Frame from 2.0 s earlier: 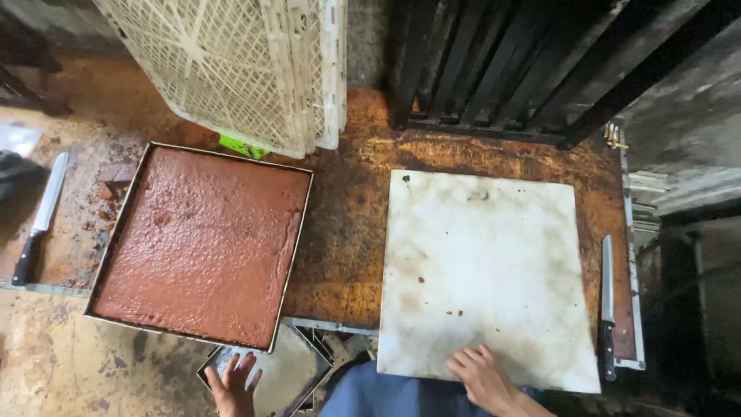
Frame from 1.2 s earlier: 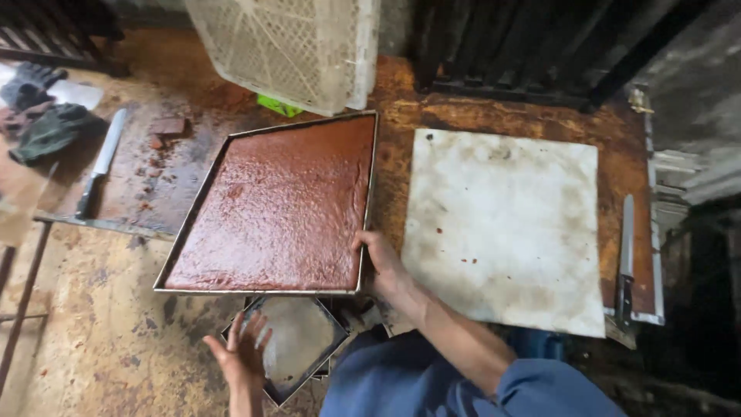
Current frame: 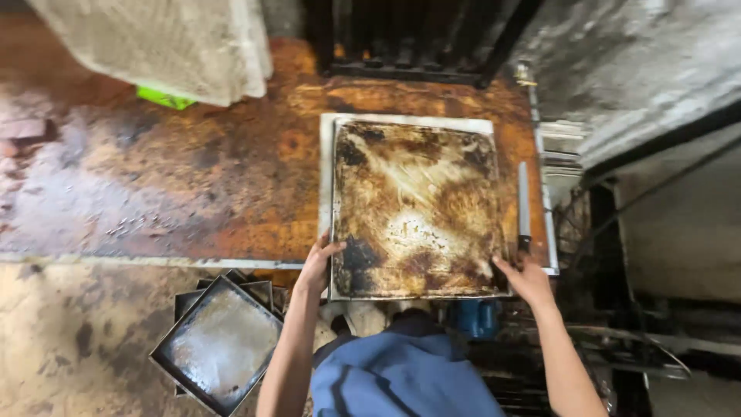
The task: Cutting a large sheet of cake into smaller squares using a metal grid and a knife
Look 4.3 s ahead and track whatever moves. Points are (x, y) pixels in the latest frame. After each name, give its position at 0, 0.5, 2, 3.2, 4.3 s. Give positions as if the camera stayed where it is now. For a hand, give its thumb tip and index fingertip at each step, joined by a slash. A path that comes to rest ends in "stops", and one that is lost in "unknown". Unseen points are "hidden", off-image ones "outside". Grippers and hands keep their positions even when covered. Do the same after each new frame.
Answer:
square metal baking tray: (417, 208) (414, 199) (207, 345) (215, 335) (215, 335)
brown sheet cake: hidden hidden hidden (400, 220) (399, 205)
left hand: (339, 249)/(333, 234) (341, 214)/(339, 217) (257, 361)/(257, 351) (343, 165)/(335, 162) (334, 209)/(321, 196)
right hand: (490, 256)/(513, 253) (505, 244)/(519, 231) (423, 252)/(414, 227) (465, 173)/(470, 165) (464, 215)/(483, 197)

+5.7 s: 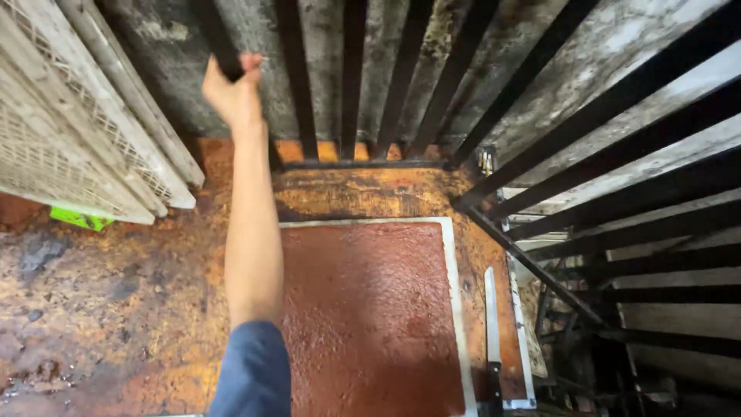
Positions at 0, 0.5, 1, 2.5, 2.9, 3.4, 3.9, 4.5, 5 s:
black metal grid with seven bars: hidden (472, 92) (378, 302) (347, 302) (345, 291) (353, 296) (356, 293) (361, 303) (360, 299)
long knife with black handle: (492, 342) (492, 342) (492, 342) (429, 271) (426, 321) (423, 370) outside (425, 384) (379, 296)
left hand: (253, 70)/(241, 60) (199, 128)/(165, 99) (275, 402)/(276, 383) outside/(409, 375) (412, 415)/(408, 374) (414, 412)/(408, 373) (414, 413)/(408, 371) outside/(387, 386) outside/(373, 379)

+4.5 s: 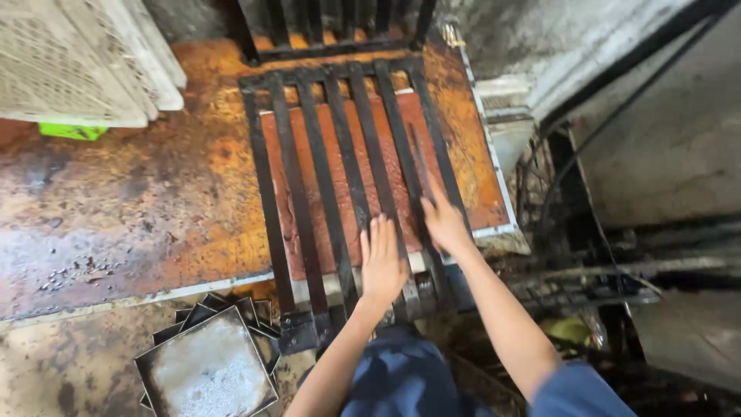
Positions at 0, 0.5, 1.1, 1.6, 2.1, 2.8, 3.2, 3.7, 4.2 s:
black metal grid with seven bars: (357, 199) (352, 195) (355, 190) (353, 191) (352, 185) (351, 191) (348, 186) (351, 192) (347, 184)
long knife with black handle: (424, 180) (371, 129) (394, 208) (401, 261) (414, 299) (330, 123) (338, 175) (331, 148) (341, 189)
left hand: (403, 262)/(392, 223) (388, 265)/(379, 225) (387, 262)/(380, 223) (388, 257)/(382, 220) (390, 258)/(382, 221) (363, 284)/(353, 242) (363, 272)/(352, 235) (361, 271)/(351, 235) (361, 265)/(352, 231)
right hand: (419, 200)/(423, 174) (370, 145)/(372, 119) (391, 221)/(391, 192) (406, 270)/(405, 241) (419, 333)/(422, 296) (332, 135)/(334, 108) (347, 183)/(348, 156) (340, 163)/(341, 135) (354, 202)/(356, 173)

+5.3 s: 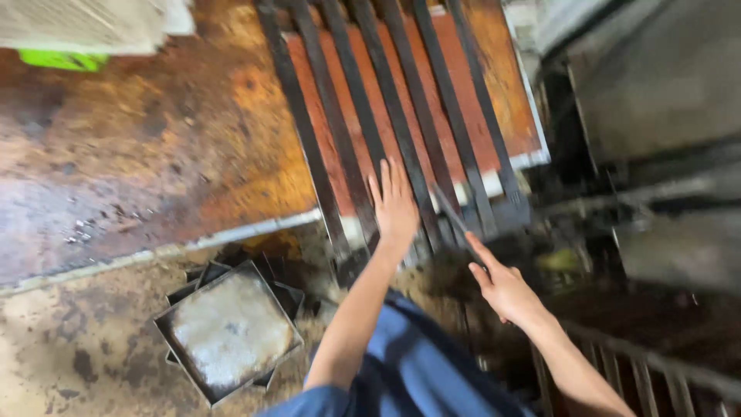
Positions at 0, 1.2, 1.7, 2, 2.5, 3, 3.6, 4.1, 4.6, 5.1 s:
black metal grid with seven bars: (394, 116) (397, 132) (395, 127) (396, 118) (394, 127) stops
long knife with black handle: (461, 229) (360, 88) (376, 131) (410, 217) (410, 239) (381, 147) (328, 91) (331, 118) (346, 135) (353, 156)
left hand: (410, 201)/(401, 166) (379, 219)/(373, 183) (381, 214)/(374, 179) (383, 211)/(374, 175) (381, 213)/(372, 176) (358, 233)/(349, 193) (354, 234)/(348, 198) (352, 232)/(345, 196) (352, 227)/(346, 192) (349, 221)/(345, 190)
right hand: (468, 260)/(458, 230) (356, 100)/(356, 71) (373, 148)/(372, 119) (408, 240)/(406, 207) (411, 260)/(407, 225) (377, 174)/(379, 144) (326, 101)/(329, 89) (329, 138)/(333, 103) (344, 165)/(343, 130) (349, 178)/(350, 140)

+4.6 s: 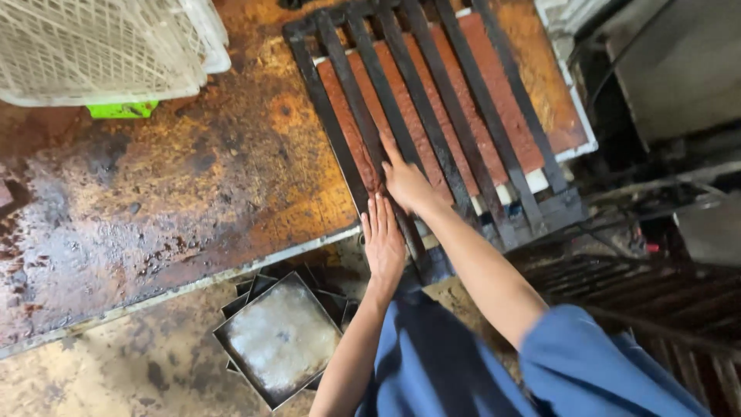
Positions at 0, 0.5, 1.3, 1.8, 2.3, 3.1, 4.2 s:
brown sheet cake: (426, 110) (426, 110) (426, 110) (426, 110) (426, 110) (426, 110) (433, 163)
white square cutting board: (428, 119) (428, 119) (428, 119) (428, 119) (428, 119) (428, 119) (432, 174)
black metal grid with seven bars: (431, 127) (431, 133) (428, 129) (425, 133) (402, 134) outside outside
long knife with black handle: (384, 148) (391, 167) (438, 271) (516, 283) (642, 231) (542, 104) (543, 96)
left hand: (394, 236)/(386, 203) (391, 231)/(385, 201) (395, 230)/(386, 199) (446, 267)/(446, 260) (460, 245)/(474, 230) outside (352, 215)/(341, 217)
right hand: (384, 177)/(381, 143) (391, 190)/(389, 153) (445, 303)/(437, 265) (535, 327)/(530, 286) (650, 243)/(651, 225) (562, 139)/(566, 115) (510, 187)/(501, 184)

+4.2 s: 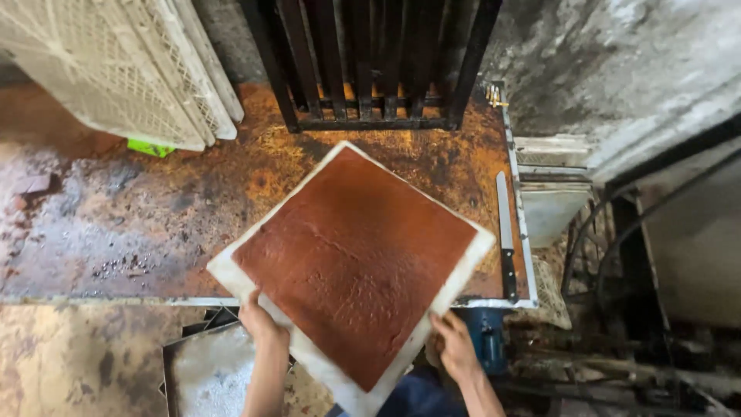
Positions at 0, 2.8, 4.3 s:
brown sheet cake: (353, 264) (366, 222) (366, 222)
white square cutting board: (351, 273) (363, 227) (363, 227)
black metal grid with six bars: (376, 52) outside (367, 225)
left hand: (263, 285)/(256, 284) outside (272, 279)/(254, 292)
right hand: (432, 312)/(427, 306) (592, 28)/(577, 40) (455, 310)/(473, 318)

